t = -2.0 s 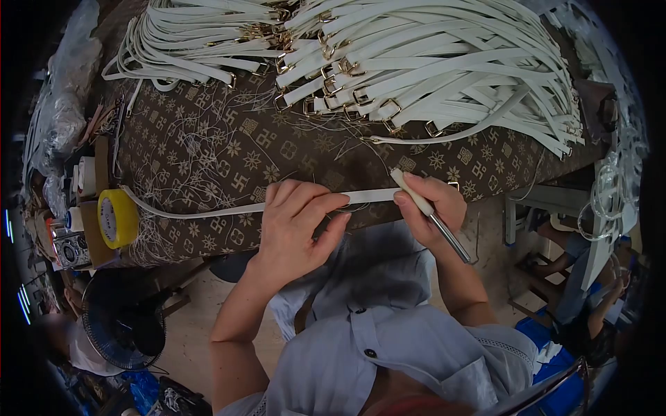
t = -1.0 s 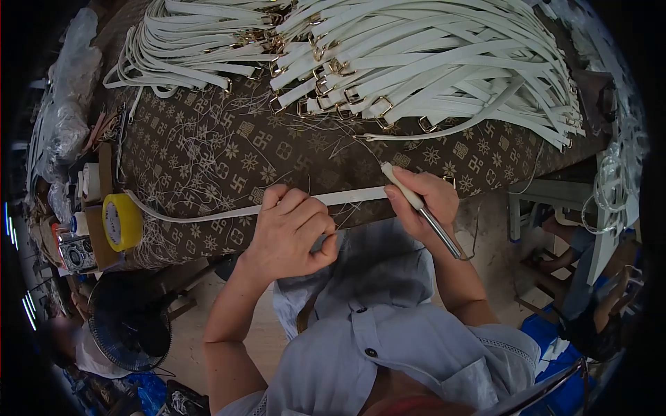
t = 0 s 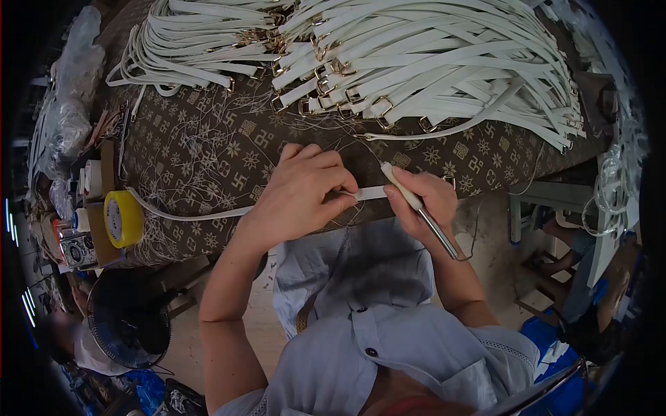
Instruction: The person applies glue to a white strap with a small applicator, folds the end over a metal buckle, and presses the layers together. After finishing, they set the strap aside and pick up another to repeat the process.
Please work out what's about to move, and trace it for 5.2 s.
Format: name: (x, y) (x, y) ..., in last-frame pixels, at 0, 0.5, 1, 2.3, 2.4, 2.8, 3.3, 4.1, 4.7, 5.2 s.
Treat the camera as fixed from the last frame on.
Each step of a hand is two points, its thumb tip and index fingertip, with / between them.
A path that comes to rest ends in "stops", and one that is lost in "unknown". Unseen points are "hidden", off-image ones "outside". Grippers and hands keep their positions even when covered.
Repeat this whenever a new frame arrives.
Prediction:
white strap with gold buckle: (248, 211) (256, 209) (265, 212) (244, 223) (248, 221) (252, 220) (252, 221) (262, 219) (264, 219) (258, 219)
left hand: (345, 200)/(343, 195) (345, 204)/(341, 201) (345, 212)/(344, 207) (331, 217)/(322, 207) (337, 216)/(331, 208) (341, 226)/(336, 216) (342, 209)/(344, 201) (342, 214)/(342, 209) (356, 211)/(359, 205) (337, 211)/(336, 209)

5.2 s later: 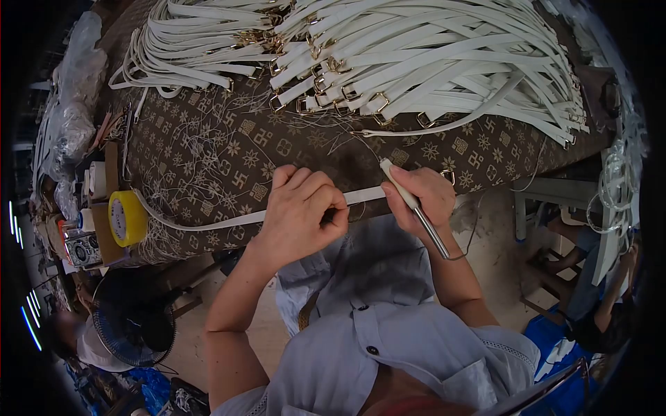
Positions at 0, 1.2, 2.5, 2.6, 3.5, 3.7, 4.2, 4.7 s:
left hand: (336, 207)/(334, 205) (352, 198)/(353, 197) (345, 216)/(342, 195) (352, 213)/(347, 198) (343, 206)/(340, 204) (343, 208)/(342, 204) (342, 212)/(339, 206) (334, 222)/(328, 208)

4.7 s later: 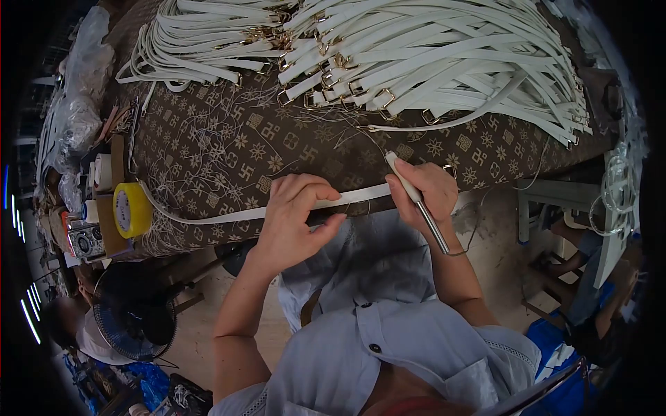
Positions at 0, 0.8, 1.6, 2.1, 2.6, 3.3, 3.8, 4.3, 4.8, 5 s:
white strap with gold buckle: (259, 213) (257, 215) (255, 215) (265, 214) (265, 217) (251, 212) (251, 204) (254, 187) (296, 173) (257, 173)
pen-like metal applicator with white tip: (418, 203) (419, 202) (418, 203) (417, 203) (418, 203) (433, 197) (424, 197) (431, 189) (430, 183) (437, 186)
left hand: (339, 215)/(333, 200) (333, 196)/(331, 196) (348, 204)/(348, 196) (346, 207)/(343, 204) (342, 208)/(341, 204) (338, 199)/(337, 190) (339, 189)/(341, 178) (327, 188)/(334, 171) (312, 143)/(310, 110) (337, 170)/(345, 152)
right hand: (386, 175)/(396, 161) (387, 174)/(395, 159) (387, 175)/(396, 158) (386, 176)/(395, 159) (387, 176)/(397, 160) (398, 170)/(411, 154) (386, 175)/(398, 154) (389, 173)/(396, 150) (389, 167)/(396, 146) (396, 169)/(402, 148)

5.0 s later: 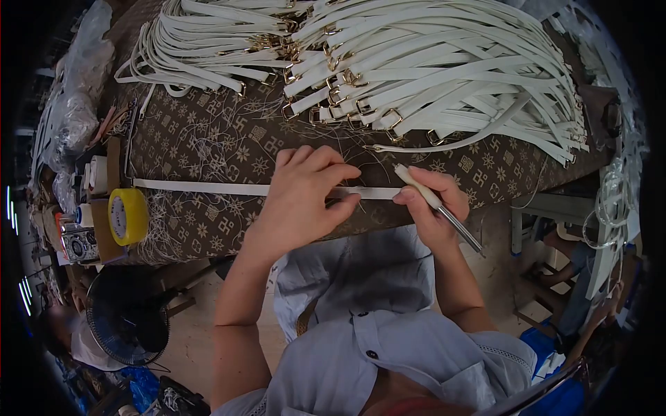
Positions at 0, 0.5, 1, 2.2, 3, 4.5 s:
white strap with gold buckle: (261, 190) (272, 193) (275, 193) (278, 192) (278, 193) (251, 201)
pen-like metal applicator with white tip: (440, 209) (443, 205) (424, 221) (414, 221) (414, 222) (433, 199)
left hand: (342, 190)/(351, 173) (354, 185)/(349, 183) (358, 185)/(350, 178) (360, 190)/(351, 180) (358, 190)/(350, 181) (324, 217)/(326, 201)
right hand: (400, 191)/(408, 170) (407, 185)/(415, 168) (385, 213)/(385, 197) (380, 211)/(379, 198) (379, 210)/(378, 197) (391, 185)/(395, 171)

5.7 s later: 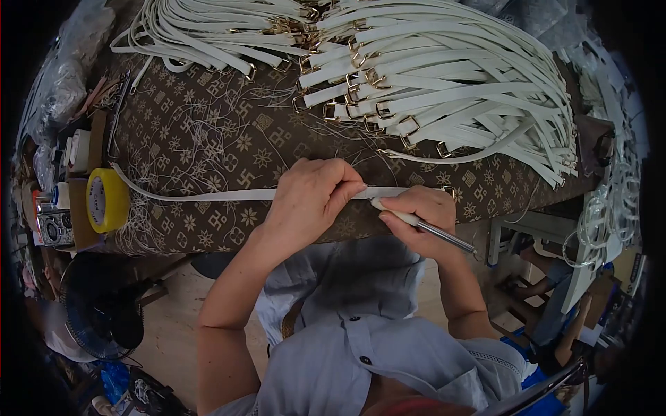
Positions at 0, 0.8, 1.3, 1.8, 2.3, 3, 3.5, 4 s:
white strap with gold buckle: (264, 194) (265, 195) (266, 195) (278, 194) (263, 194) (257, 195) (248, 198) (246, 198)
left hand: (360, 187)/(349, 183) (359, 186)/(349, 183) (359, 187)/(348, 183) (260, 152)/(261, 147) (350, 200)/(350, 192) (353, 203)/(346, 194) (349, 195)/(342, 189) (347, 197)/(342, 189)

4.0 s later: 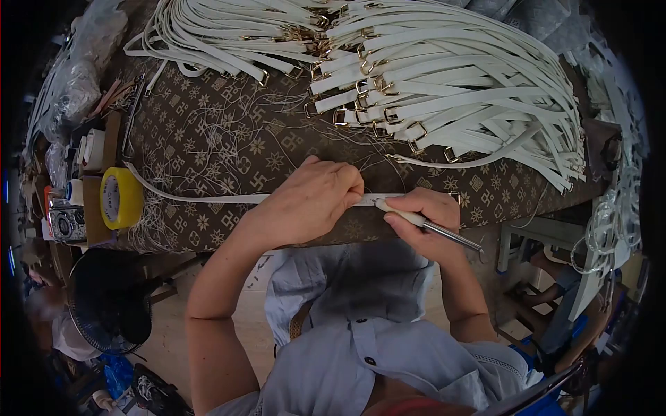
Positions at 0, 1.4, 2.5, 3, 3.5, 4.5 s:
left hand: (356, 200)/(351, 192) (356, 199)/(351, 194) (357, 198)/(349, 192) (342, 210)/(340, 181) (337, 203)/(333, 199) (356, 203)/(352, 197)

